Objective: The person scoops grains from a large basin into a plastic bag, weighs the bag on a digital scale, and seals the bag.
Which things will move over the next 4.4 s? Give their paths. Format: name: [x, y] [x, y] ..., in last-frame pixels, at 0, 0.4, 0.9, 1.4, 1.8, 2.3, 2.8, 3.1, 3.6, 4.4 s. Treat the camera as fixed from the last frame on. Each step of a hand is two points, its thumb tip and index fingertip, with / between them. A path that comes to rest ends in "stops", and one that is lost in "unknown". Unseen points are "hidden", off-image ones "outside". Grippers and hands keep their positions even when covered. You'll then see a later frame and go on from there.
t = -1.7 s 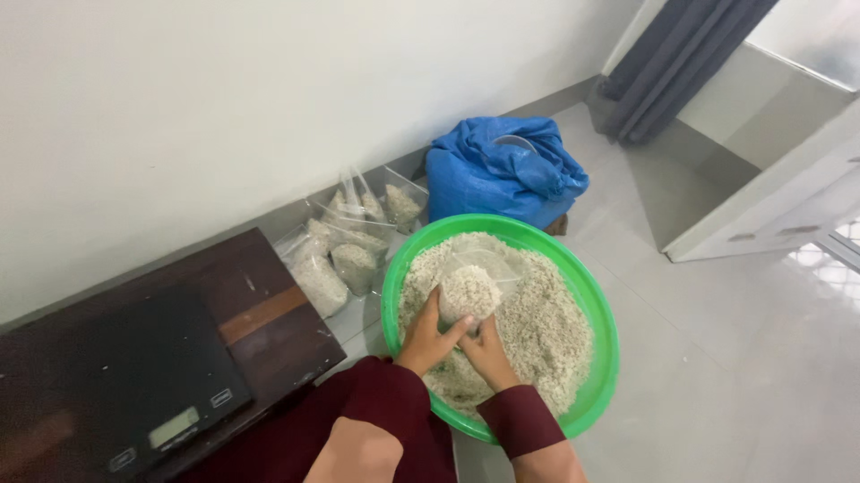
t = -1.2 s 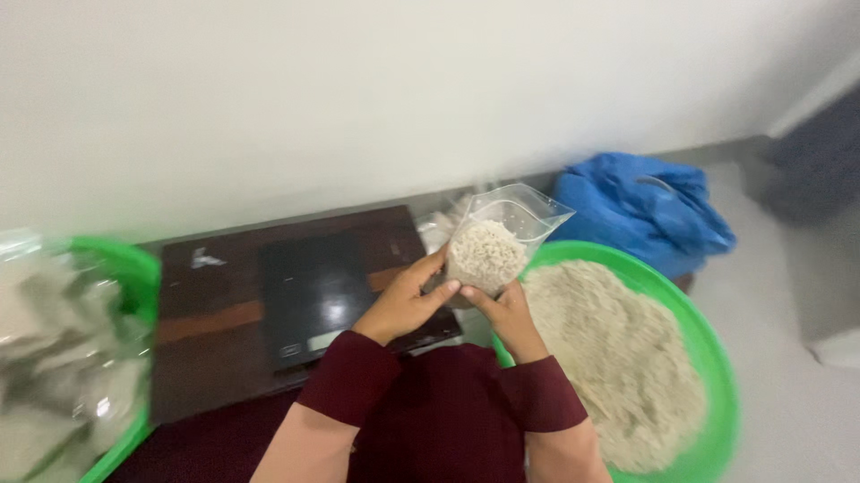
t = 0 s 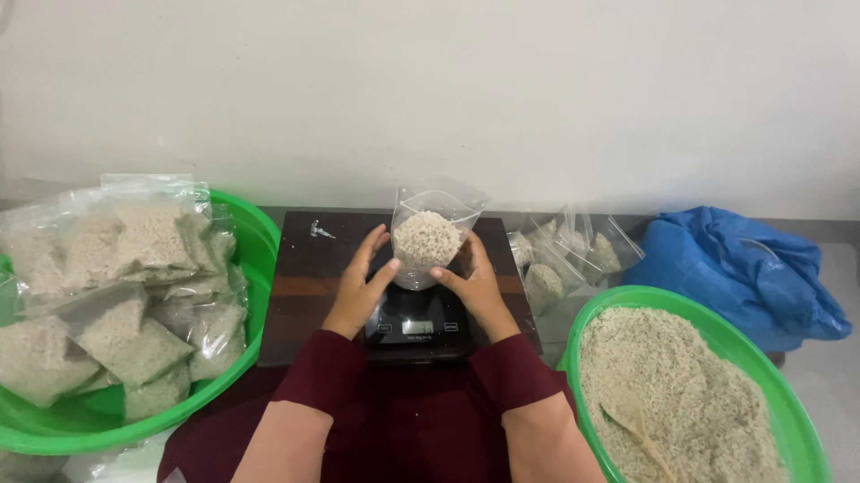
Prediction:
clear zip bag filled with grains: [427, 240] [426, 241] [426, 241] [454, 237] [592, 283] [628, 340] [621, 339] [614, 343] [612, 344] [620, 345]
wooden spoon: [636, 432] [636, 432] [636, 432] [636, 432] [636, 432] [637, 417] [631, 407] [632, 406] [634, 406] [643, 413]
left hand: [398, 264]/[383, 227] [385, 258]/[376, 227] [391, 257]/[381, 227] [446, 269]/[423, 225] [594, 336]/[574, 246] [587, 337]/[636, 314] [585, 329]/[625, 314] [583, 329]/[620, 318] [576, 339]/[611, 317] [586, 354]/[616, 323]
right hand: [425, 269]/[454, 224] [438, 269]/[462, 225] [434, 268]/[457, 228] [464, 256]/[469, 233] [604, 308]/[613, 293] [668, 406]/[666, 399] [646, 399]/[649, 395] [646, 400]/[649, 396] [645, 400]/[648, 395] [640, 391]/[636, 382]

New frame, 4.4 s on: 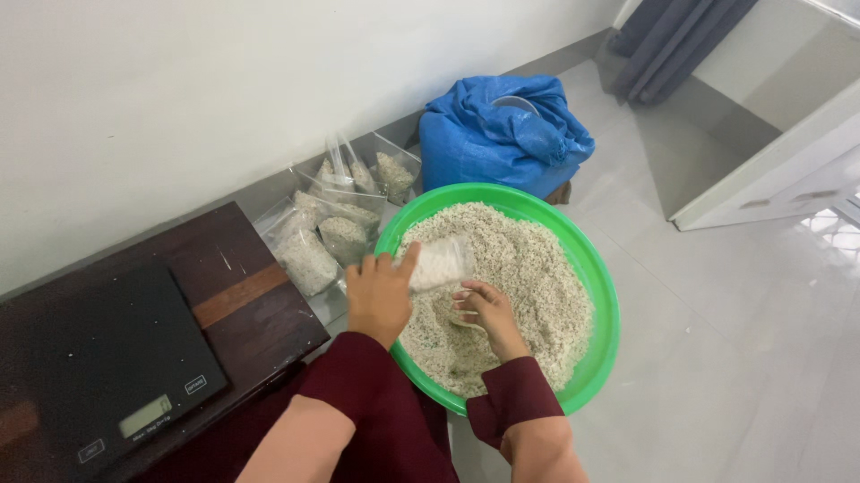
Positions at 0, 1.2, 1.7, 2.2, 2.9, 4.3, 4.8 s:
clear zip bag filled with grains: [427, 267] [465, 273] [466, 287] [448, 279] [461, 268] [96, 302] [102, 299]
left hand: [403, 293]/[414, 248] [467, 321]/[433, 264] [463, 328]/[436, 273] [456, 286]/[422, 269] [463, 294]/[432, 251] [108, 339]/[9, 297] [78, 348]/outside
right hand: [464, 296]/[461, 286] [479, 283]/[481, 259] [504, 282]/[492, 277] [460, 285]/[464, 264] [484, 274]/[483, 254] [128, 311]/[134, 256] [147, 307]/[152, 256]

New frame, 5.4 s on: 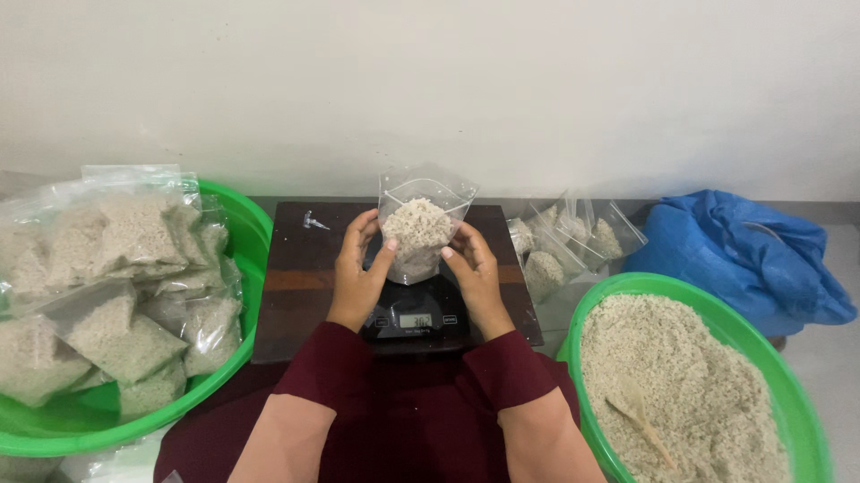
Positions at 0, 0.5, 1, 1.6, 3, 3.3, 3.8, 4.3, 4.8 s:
clear zip bag filled with grains: [418, 229] [419, 229] [416, 247] [405, 360] [397, 369] [394, 372] [391, 372] [388, 372] [389, 379]
left hand: [396, 243]/[376, 209] [398, 237]/[379, 205] [399, 208]/[400, 197] [383, 311]/[386, 306] [394, 328]/[383, 315] [387, 328]/[372, 304] [388, 325]/[376, 316] [364, 329]/[356, 327] [378, 345]/[362, 318]
right hand: [441, 247]/[450, 218] [440, 242]/[449, 213] [450, 213]/[450, 199] [443, 303]/[437, 299] [413, 322]/[417, 313] [406, 323]/[414, 303] [401, 323]/[409, 314] [415, 324]/[397, 323] [394, 341]/[400, 322]

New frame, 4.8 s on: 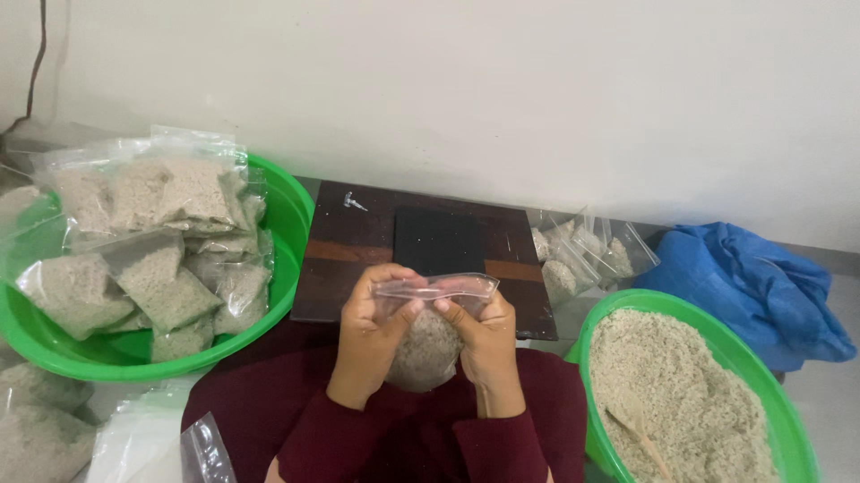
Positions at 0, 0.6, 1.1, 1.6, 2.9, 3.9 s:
clear zip bag filled with grains: [427, 335] [426, 337] [425, 340] [426, 338] [428, 336] [378, 320]
left hand: [421, 303]/[409, 278] [421, 300]/[408, 278] [418, 299]/[397, 263] [415, 302]/[398, 272] [424, 301]/[403, 274] [334, 279]/[351, 264]
right hand: [434, 303]/[441, 287] [438, 303]/[440, 292] [438, 301]/[436, 293] [447, 298]/[440, 288] [440, 304]/[439, 297] [418, 277]/[386, 278]

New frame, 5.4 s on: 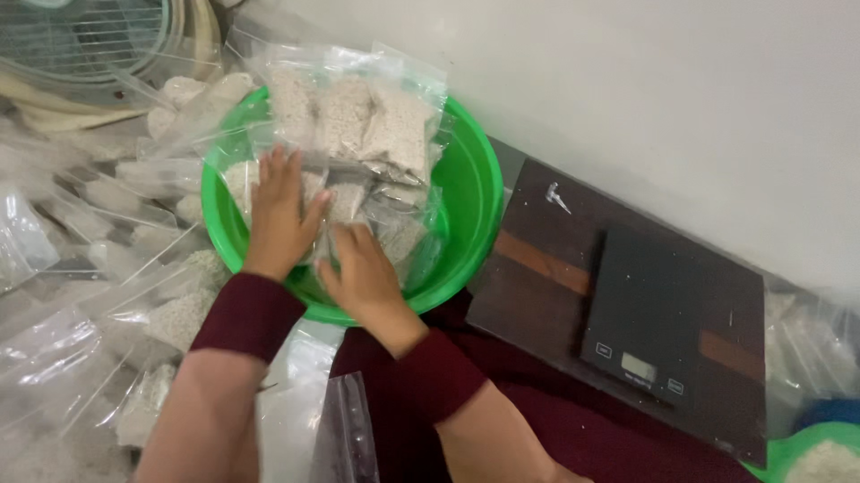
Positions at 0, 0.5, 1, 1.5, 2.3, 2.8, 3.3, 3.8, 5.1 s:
clear zip bag filled with grains: [298, 235] [280, 259] [280, 259] [280, 259] [280, 259] [280, 259] [280, 259] [280, 259] hidden
clear plastic zip bag: [336, 429] [336, 429] [335, 428] [331, 394] [562, 367] [734, 381] [748, 423] [731, 412] [809, 411]
left hand: [330, 196]/[300, 153] [304, 337]/[279, 290] [323, 393]/[318, 345] [294, 354]/[294, 337] [510, 345]/[518, 312] [637, 364]/[698, 324] outside/[764, 351] [710, 444]/[720, 345] [751, 442]/[833, 357]
right hand: [322, 262]/[333, 226] [323, 410]/[359, 389] [351, 357]/[350, 343] [379, 342]/[376, 340] [531, 328]/[553, 352] [684, 374]/[694, 366] [739, 400]/[729, 357] [733, 386]/[731, 350] [794, 397]/[793, 384]

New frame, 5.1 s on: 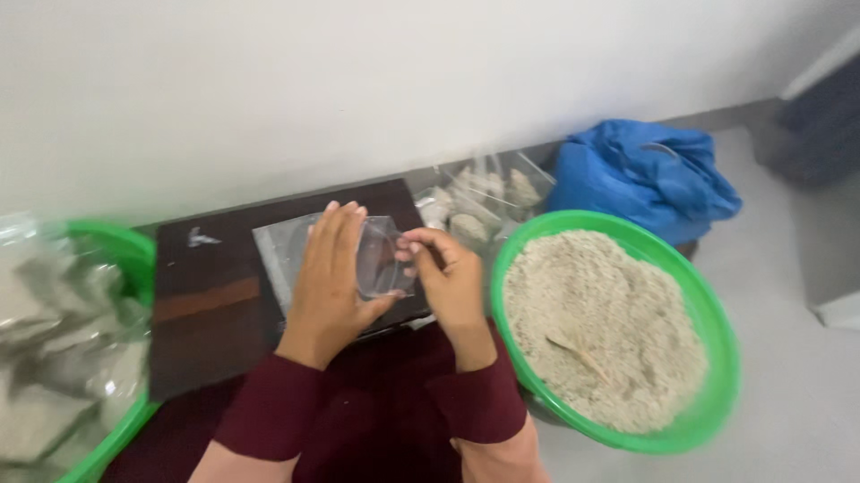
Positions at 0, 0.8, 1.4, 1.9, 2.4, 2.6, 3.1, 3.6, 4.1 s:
clear plastic zip bag: [343, 262] [580, 280] [542, 280] [545, 294] [554, 295] [553, 298] [560, 285] [560, 292] [557, 296]
wooden spoon: [575, 352] [574, 348] [556, 338] [565, 291] [598, 295] [602, 290] [580, 326] [607, 284] [600, 303]
left hand: [403, 296]/[364, 212] [610, 311]/[570, 244] [570, 303]/[523, 250] [574, 320]/[530, 265] [571, 328]/[539, 271] [568, 327]/[540, 273] [593, 312]/[544, 256] [580, 318]/[547, 266] [570, 328]/[548, 273]
right hand: [411, 245]/[402, 238] [601, 332]/[603, 330] [574, 355]/[574, 363] [583, 321]/[577, 325] [624, 333]/[624, 331] [621, 330]/[623, 329] [586, 346]/[586, 354] [615, 319]/[610, 329] [633, 338]/[628, 344]

